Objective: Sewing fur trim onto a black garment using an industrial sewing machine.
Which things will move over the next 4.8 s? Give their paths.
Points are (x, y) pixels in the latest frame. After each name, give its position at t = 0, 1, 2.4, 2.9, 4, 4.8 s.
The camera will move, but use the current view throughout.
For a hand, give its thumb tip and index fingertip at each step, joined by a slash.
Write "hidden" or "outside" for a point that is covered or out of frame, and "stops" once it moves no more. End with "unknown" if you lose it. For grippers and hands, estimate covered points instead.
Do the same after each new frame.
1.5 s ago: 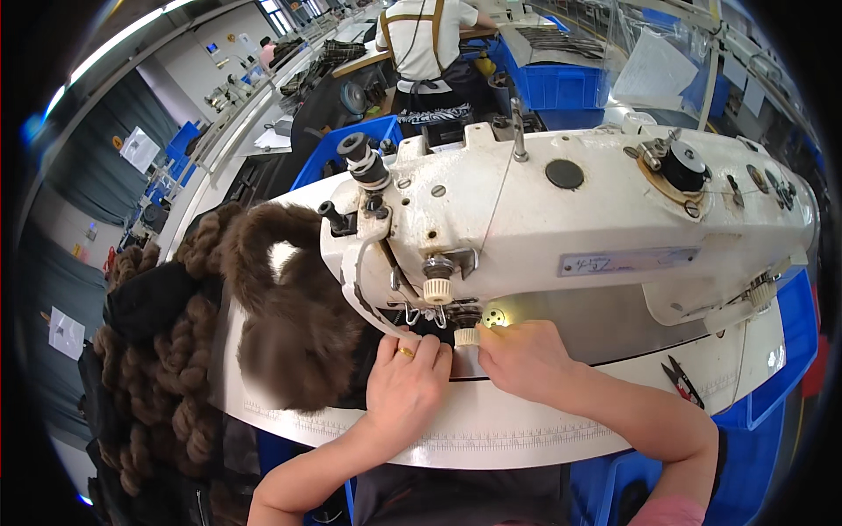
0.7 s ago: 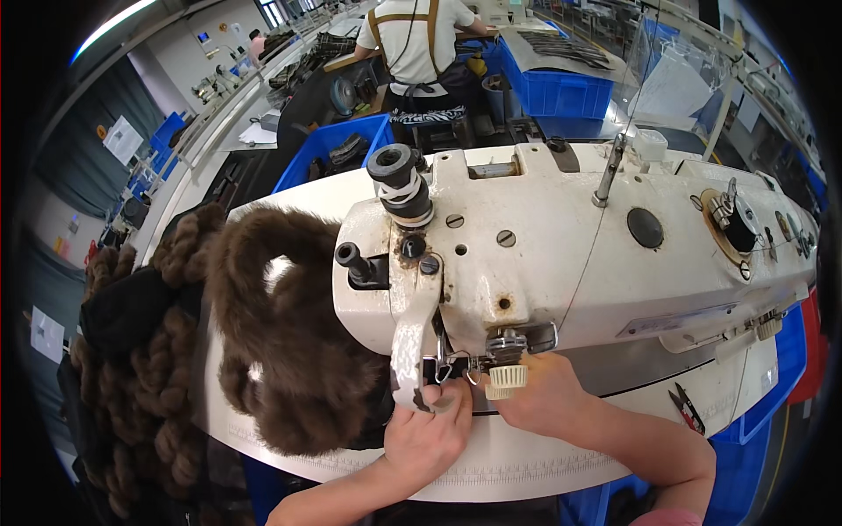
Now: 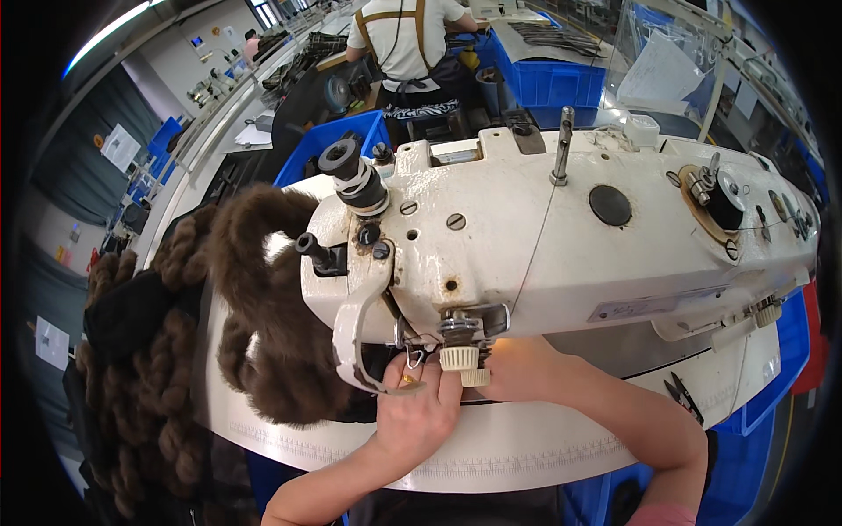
brown fur piece with black fabric lining: (289, 329) (331, 429) (319, 439) (326, 442) (341, 441) (341, 412)
left hand: (445, 388)/(447, 363) (424, 438)/(429, 389) (387, 359)/(395, 335) (378, 353)/(389, 329) (378, 357)/(399, 337) (483, 442)/(456, 382)
right hand: (471, 376)/(478, 372) (482, 392)/(480, 385) (460, 395)/(438, 367) (453, 396)/(441, 368) (464, 395)/(444, 370) (490, 386)/(490, 383)

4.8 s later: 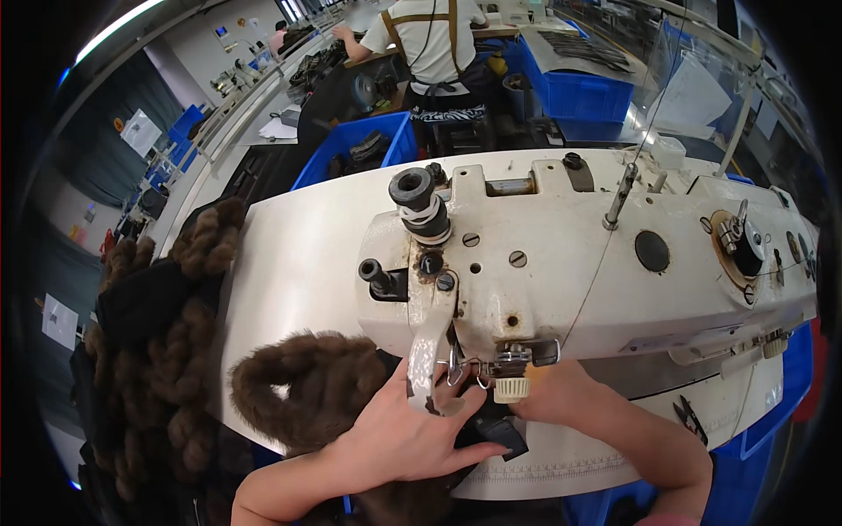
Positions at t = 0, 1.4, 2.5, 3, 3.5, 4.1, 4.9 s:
brown fur piece with black fabric lining: (362, 414) (361, 395) (324, 399) (297, 415) (323, 396) (311, 396) (302, 414)
left hand: (500, 451)/(478, 392) (481, 409)/(477, 394) (386, 476)/(397, 458) (370, 512)/(362, 479) outside (350, 481)/(333, 457) (280, 478)/(274, 475)
right hand: (508, 397)/(508, 393) (515, 406)/(496, 380) (452, 400)/(451, 403) (385, 476)/(391, 468) (382, 501)/(383, 490) (393, 455)/(387, 433) (368, 405)/(359, 362)

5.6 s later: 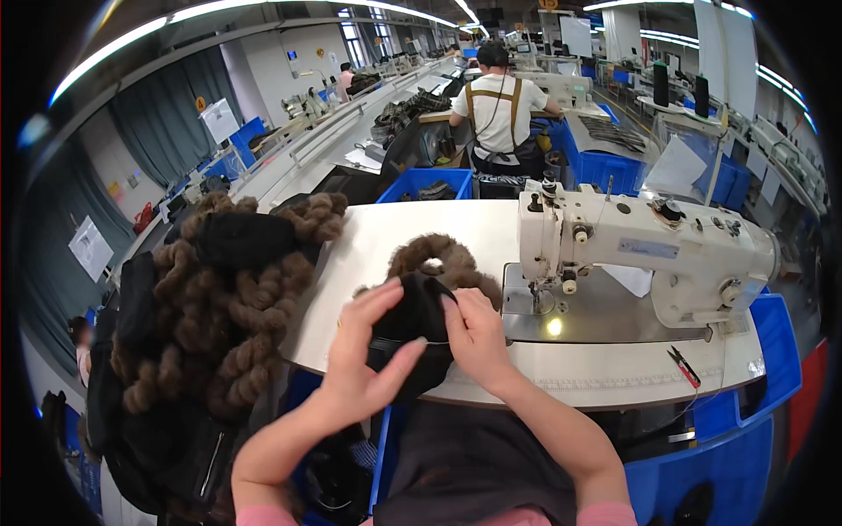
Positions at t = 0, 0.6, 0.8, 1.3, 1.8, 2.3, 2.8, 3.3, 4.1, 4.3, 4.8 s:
brown fur piece with black fabric lining: (424, 305) (447, 296) (444, 302) (439, 300) (440, 300) (444, 298) (443, 297) (441, 295) (443, 290) stops
left hand: (420, 340)/(412, 290) (449, 322)/(432, 320) (438, 340)/(430, 347) (414, 318)/(414, 340) (429, 319)/(425, 325) (447, 343)/(439, 339) (446, 352)/(444, 334) (444, 354)/(447, 326) (430, 340)/(450, 315) (430, 336)/(452, 306) (417, 307)/(444, 279)
right hand: (448, 303)/(448, 306) (460, 323)/(463, 322) (466, 308)/(466, 312) (449, 346)/(451, 324) (474, 336)/(477, 325) (469, 343)/(469, 318) (465, 347)/(460, 328) (471, 335)/(468, 322) (481, 326)/(473, 312) (476, 321)/(469, 312) (437, 303)/(441, 290)

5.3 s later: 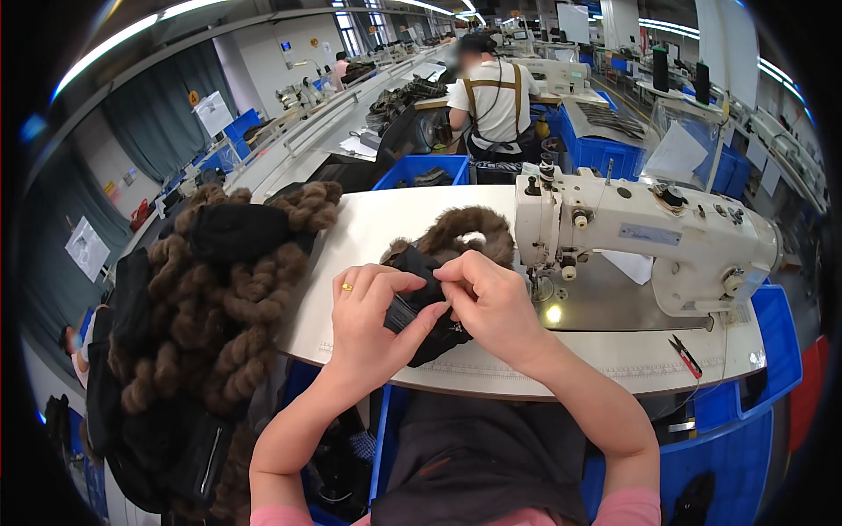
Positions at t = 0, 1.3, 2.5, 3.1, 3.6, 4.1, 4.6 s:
brown fur piece with black fabric lining: (432, 279) (457, 299) (460, 285) (465, 285) (477, 304) (506, 324) (515, 316)
left hand: (434, 310)/(418, 288) (442, 329)/(467, 260) (422, 324)/(430, 304) (416, 315)/(427, 297) (425, 391)/(416, 385) (475, 374)/(460, 338) (485, 356)/(482, 324)
right hand: (447, 285)/(450, 279) (466, 321)/(460, 297) (465, 311)/(465, 292) (457, 306)/(465, 291) (439, 378)/(461, 326) (489, 375)/(489, 334) (478, 355)/(483, 336)

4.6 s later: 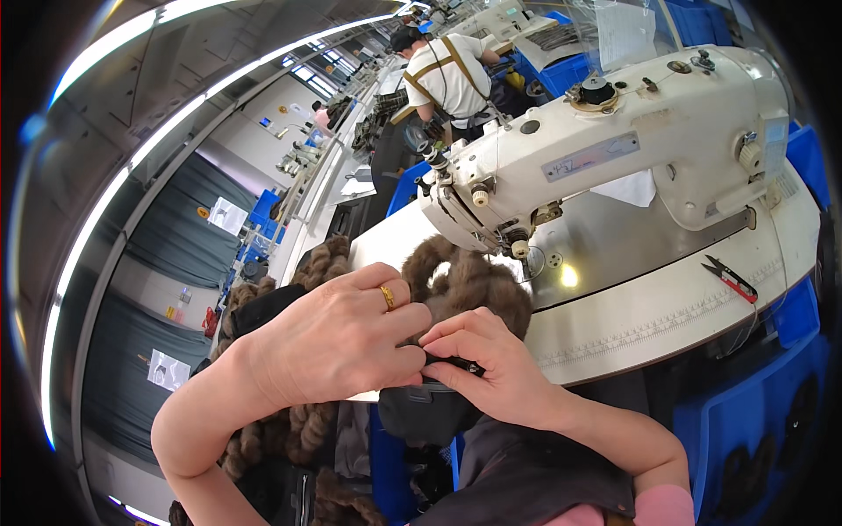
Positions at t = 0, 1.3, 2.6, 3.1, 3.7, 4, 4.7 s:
brown fur piece with black fabric lining: (450, 329) (443, 342) (392, 368) (410, 354) (410, 354) (407, 355) (340, 447)
left hand: (416, 380)/(384, 360) (422, 360)/(438, 340) (375, 334)/(369, 313) (398, 313)/(409, 308) (398, 326)/(409, 324) (396, 321)/(407, 319) (379, 355)/(390, 345)
right hand: (433, 374)/(432, 355) (456, 345)/(455, 334) (413, 357)/(420, 344) (436, 360)/(443, 348) (432, 368)/(443, 359) (433, 364)/(445, 356) (372, 445)/(399, 454)

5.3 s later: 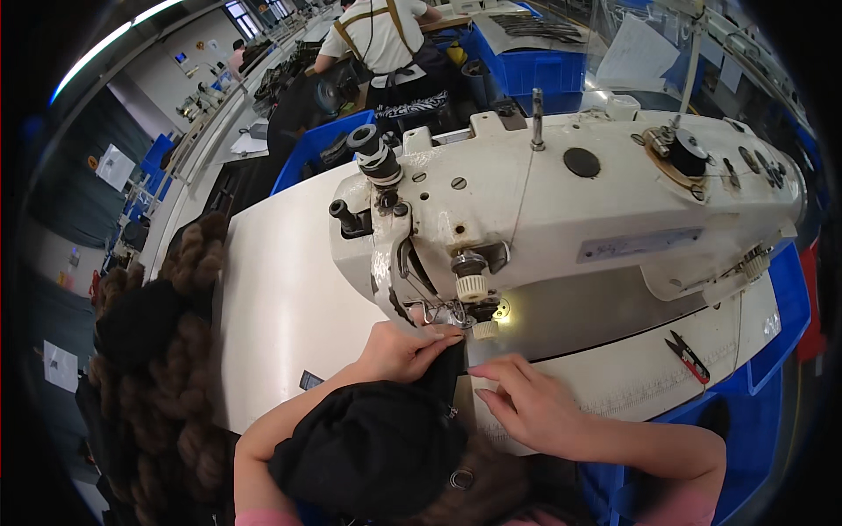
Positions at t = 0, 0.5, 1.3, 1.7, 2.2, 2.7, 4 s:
brown fur piece with black fabric lining: (395, 454) (399, 456) (400, 429) (391, 416) (386, 427) (386, 439) (366, 439)
left hand: (451, 343)/(458, 330) (437, 348)/(439, 331) (333, 303)/(353, 283) (396, 334)/(395, 333) (433, 369)/(437, 345) (425, 369)/(424, 344) (393, 344)/(382, 332)
right hand: (485, 394)/(485, 390) (472, 395)/(458, 381) (471, 363)/(461, 346) (470, 368)/(452, 345) (462, 388)/(458, 367) (464, 396)/(459, 370) (448, 402)/(443, 381)

